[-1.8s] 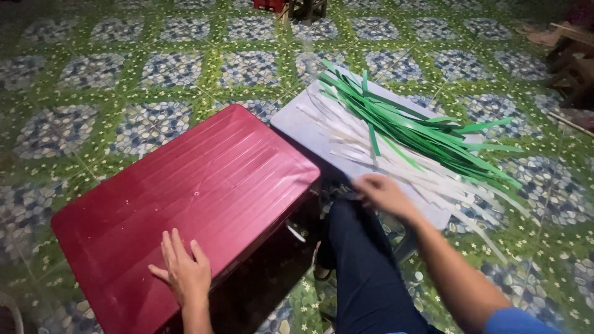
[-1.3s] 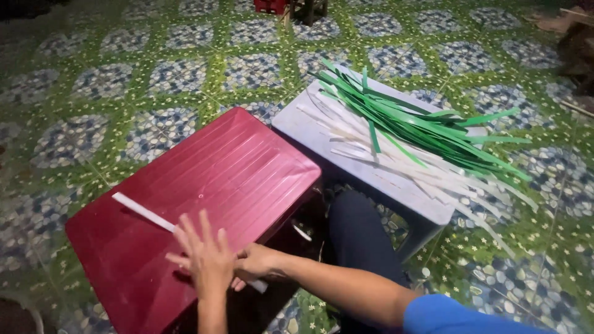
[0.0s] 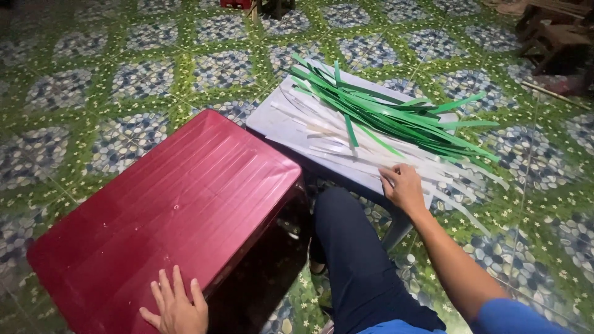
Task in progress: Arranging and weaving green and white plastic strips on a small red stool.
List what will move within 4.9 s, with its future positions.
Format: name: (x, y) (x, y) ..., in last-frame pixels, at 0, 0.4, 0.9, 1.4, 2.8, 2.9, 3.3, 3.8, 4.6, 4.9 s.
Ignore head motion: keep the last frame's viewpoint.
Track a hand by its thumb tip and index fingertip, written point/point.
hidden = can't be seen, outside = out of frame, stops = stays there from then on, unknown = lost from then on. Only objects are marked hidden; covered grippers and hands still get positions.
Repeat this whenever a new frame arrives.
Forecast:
right hand: (382, 178)/(380, 170) (370, 172)/(372, 170) (393, 154)/(391, 148) (391, 145)/(380, 137) (372, 136)/(368, 131) (371, 135)/(369, 131) (367, 141)/(370, 140) (354, 164)/(364, 132) (358, 165)/(368, 138) (357, 164)/(375, 149)

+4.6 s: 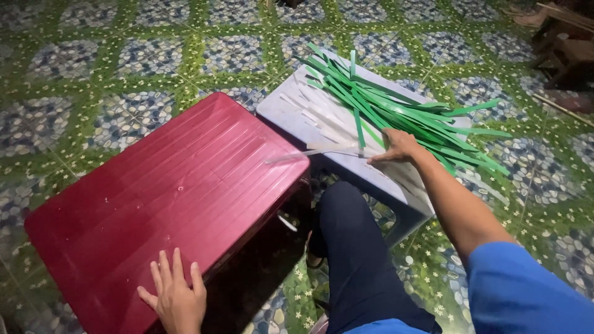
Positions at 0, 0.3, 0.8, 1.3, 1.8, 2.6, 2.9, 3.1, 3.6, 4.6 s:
dark green plastic strip: (356, 109) (356, 109) (356, 109) (357, 116) (373, 124) (400, 126) hidden hidden hidden hidden
bright green plastic strip: (373, 135) (373, 135) (373, 135) (373, 135) (373, 135) (373, 135) (374, 137) (371, 138) (366, 136) (382, 110)
right hand: (369, 161)/(381, 135) (368, 160)/(387, 147) (365, 161)/(378, 141) (377, 142)/(374, 136) (438, 144)/(432, 138) (438, 136)/(448, 128) (384, 150)/(388, 153) (383, 151)/(386, 154) (378, 149)/(383, 151) (419, 113)/(422, 108)

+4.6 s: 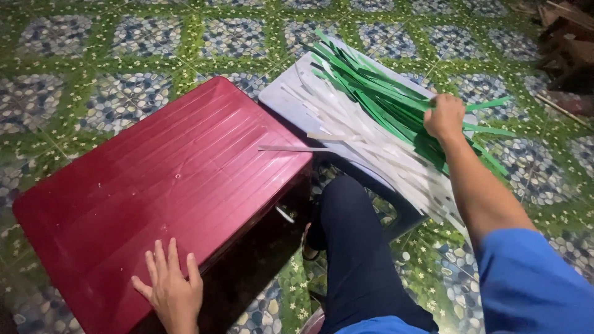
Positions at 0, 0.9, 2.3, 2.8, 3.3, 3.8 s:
bunch of white plastic strips: (374, 146) (370, 141) (361, 143) (366, 131) (363, 125) (370, 137)
right hand: (427, 109)/(430, 104) (353, 159)/(378, 138) (353, 157)/(361, 132) (364, 136)/(373, 121) (369, 124)/(376, 118) (386, 113)/(388, 113)

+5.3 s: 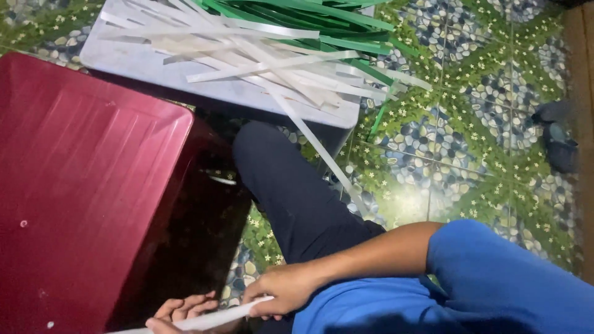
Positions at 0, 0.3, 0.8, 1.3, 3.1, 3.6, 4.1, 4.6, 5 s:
white plastic strip: (190, 325) (189, 325) (92, 272) (82, 296) (9, 313) stops
translucent white plastic strip: hidden outside outside outside (295, 43) (282, 52) stops
long white plastic strip: (311, 137) (311, 137) (311, 137) (311, 137) (311, 137) (311, 137) (316, 155) (316, 159) (331, 166)
left hand: (152, 321)/(182, 302) (162, 325)/(166, 313) outside outside/(9, 319) (242, 289)/(235, 291) (239, 293)/(230, 289) (238, 290)/(228, 288) (238, 293)/(228, 291) (237, 295)/(227, 292)
right hand: (252, 314)/(256, 317) (248, 325)/(237, 325) (112, 308)/(125, 315) (134, 331)/outside (342, 50)/(336, 46) (299, 118)/(310, 104) (301, 117)/(304, 113) (296, 129)/(299, 118) (296, 138)/(297, 139)

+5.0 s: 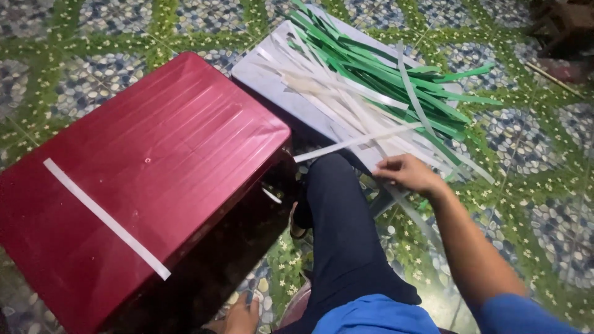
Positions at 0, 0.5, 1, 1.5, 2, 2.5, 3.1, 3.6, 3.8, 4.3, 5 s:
long white plastic strip: (401, 199) (375, 212) (366, 128) (395, 95) (263, 126) (389, 83) (368, 97) stops
white plastic strip: hidden hidden hidden hidden hidden hidden hidden (359, 104) (342, 96) (193, 196) (128, 208)
white plastic strip: hidden hidden hidden hidden hidden hidden hidden (362, 101) (344, 93) (200, 189) (149, 202)
left hand: (255, 298)/(245, 292) (255, 298)/(245, 293) (256, 300)/(247, 294) (257, 297)/(249, 290) (226, 304)/(226, 293) (248, 308)/(237, 299) (246, 310)/(236, 303) (247, 308)/(236, 302) (242, 305)/(233, 296) (123, 262)/(85, 244) (143, 221)/(131, 200)
right hand: (373, 172)/(372, 174) (337, 152)/(333, 153) (367, 117)/(361, 115) (398, 70)/(393, 68) (282, 111)/(278, 102) (396, 81)/(396, 71) (358, 122)/(366, 119) (375, 105)/(369, 95) (363, 105)/(357, 107) (200, 197)/(204, 202) (154, 204)/(167, 203)

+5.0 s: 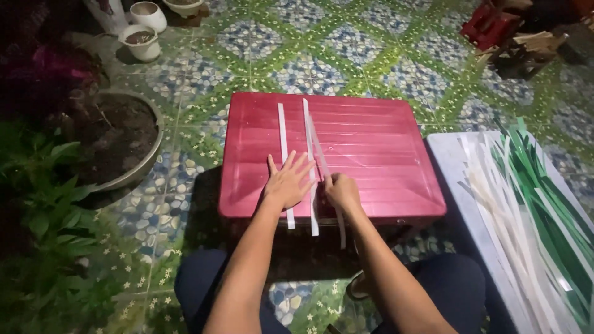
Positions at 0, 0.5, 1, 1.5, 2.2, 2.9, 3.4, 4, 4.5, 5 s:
white plastic strip: (311, 167) (310, 166) (309, 164) (305, 163) (307, 161) (312, 157) stops
white plastic strip: (327, 174) (329, 163) (322, 161) (322, 163) (321, 162) (327, 156) (327, 158) (327, 156) (325, 157) (322, 155)
white plastic strip: hidden hidden hidden hidden hidden (525, 263) (523, 263) (512, 246) (397, 194) (351, 155)
left hand: (313, 182)/(314, 164) (313, 178)/(311, 159) (312, 177)/(316, 165) (312, 177)/(308, 159) (313, 180)/(324, 166) stops
right hand: (324, 177)/(326, 183) (324, 179)/(331, 166) (320, 180)/(321, 164) (322, 186)/(320, 168) (346, 193)/(341, 173) (522, 264)/(537, 257) (518, 261)/(522, 261) (512, 240)/(511, 241) (400, 207)/(399, 204) (357, 176)/(359, 162)

